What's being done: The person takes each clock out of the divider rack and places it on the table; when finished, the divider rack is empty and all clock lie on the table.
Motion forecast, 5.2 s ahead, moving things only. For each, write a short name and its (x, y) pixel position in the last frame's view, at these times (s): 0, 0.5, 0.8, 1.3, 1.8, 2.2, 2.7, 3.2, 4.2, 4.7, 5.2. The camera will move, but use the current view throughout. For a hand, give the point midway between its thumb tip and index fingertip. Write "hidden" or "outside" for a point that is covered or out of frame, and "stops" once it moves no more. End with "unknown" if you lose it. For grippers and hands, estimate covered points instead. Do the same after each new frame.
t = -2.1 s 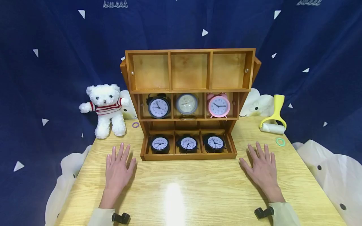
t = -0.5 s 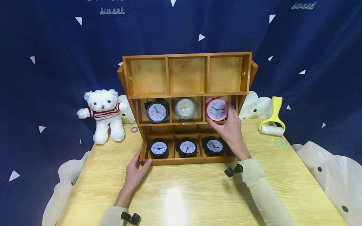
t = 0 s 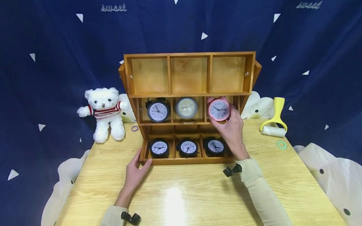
pink alarm clock: (219, 109) (219, 110) (219, 109) (221, 110) (229, 118) (241, 132) (262, 139) (250, 132) (243, 128) stops
right hand: (220, 112) (220, 111) (220, 111) (222, 111) (230, 120) (244, 135) (264, 142) (250, 134) (251, 126) (251, 128) (211, 123)

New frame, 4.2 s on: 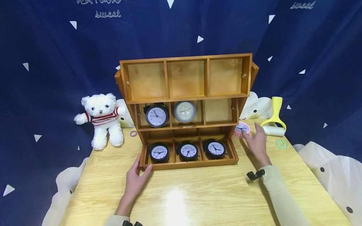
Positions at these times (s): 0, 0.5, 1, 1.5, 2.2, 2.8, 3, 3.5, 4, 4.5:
gray round clock: (184, 112) (184, 112) (184, 112) (184, 112) (185, 111) (183, 111) (183, 112) (188, 113) (206, 121) (233, 134)
right hand: (250, 127) (251, 129) (210, 125) (190, 114) (188, 112) (185, 112) (185, 112) (190, 114) (209, 122) (235, 134)

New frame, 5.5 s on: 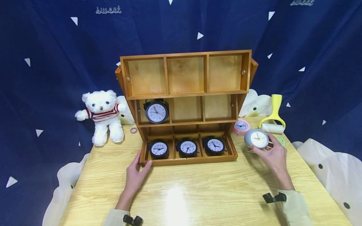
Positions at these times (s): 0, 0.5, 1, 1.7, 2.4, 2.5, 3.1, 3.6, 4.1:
right hand: (259, 141) (265, 143) (262, 142) (266, 139) (253, 129) (248, 127) (218, 123) (201, 123) (190, 120)

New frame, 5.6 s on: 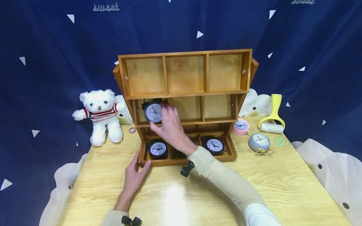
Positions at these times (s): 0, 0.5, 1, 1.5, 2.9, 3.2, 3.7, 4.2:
large black alarm clock: (154, 112) (154, 112) (155, 112) (153, 112) (175, 124) (187, 129) (212, 137) (239, 146)
right hand: (157, 114) (156, 113) (156, 112) (155, 111) (175, 124) (188, 129) (214, 136) (242, 146)

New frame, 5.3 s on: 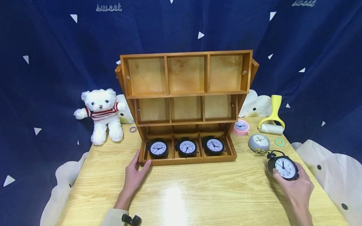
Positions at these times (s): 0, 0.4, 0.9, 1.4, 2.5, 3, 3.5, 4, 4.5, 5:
left hand: (147, 155) (146, 155) (146, 155) (146, 155) (147, 155) (147, 155) (147, 155) (147, 155) (146, 153) (151, 147)
right hand: (285, 168) (286, 173) (285, 170) (289, 165) (239, 151) (231, 149) stops

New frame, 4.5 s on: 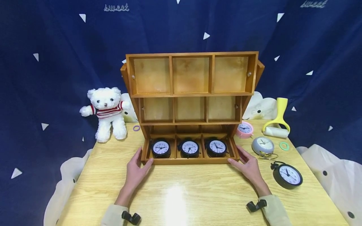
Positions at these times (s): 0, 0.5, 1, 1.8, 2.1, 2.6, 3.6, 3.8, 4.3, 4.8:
small black alarm clock: (161, 148) (161, 148) (161, 148) (162, 148) (163, 148) (162, 146) (144, 147) (139, 147) (126, 147) (124, 152)
left hand: (149, 152) (154, 146) (161, 146) (165, 151) (165, 150) (164, 148) (146, 148) (141, 149) (129, 148) (125, 153)

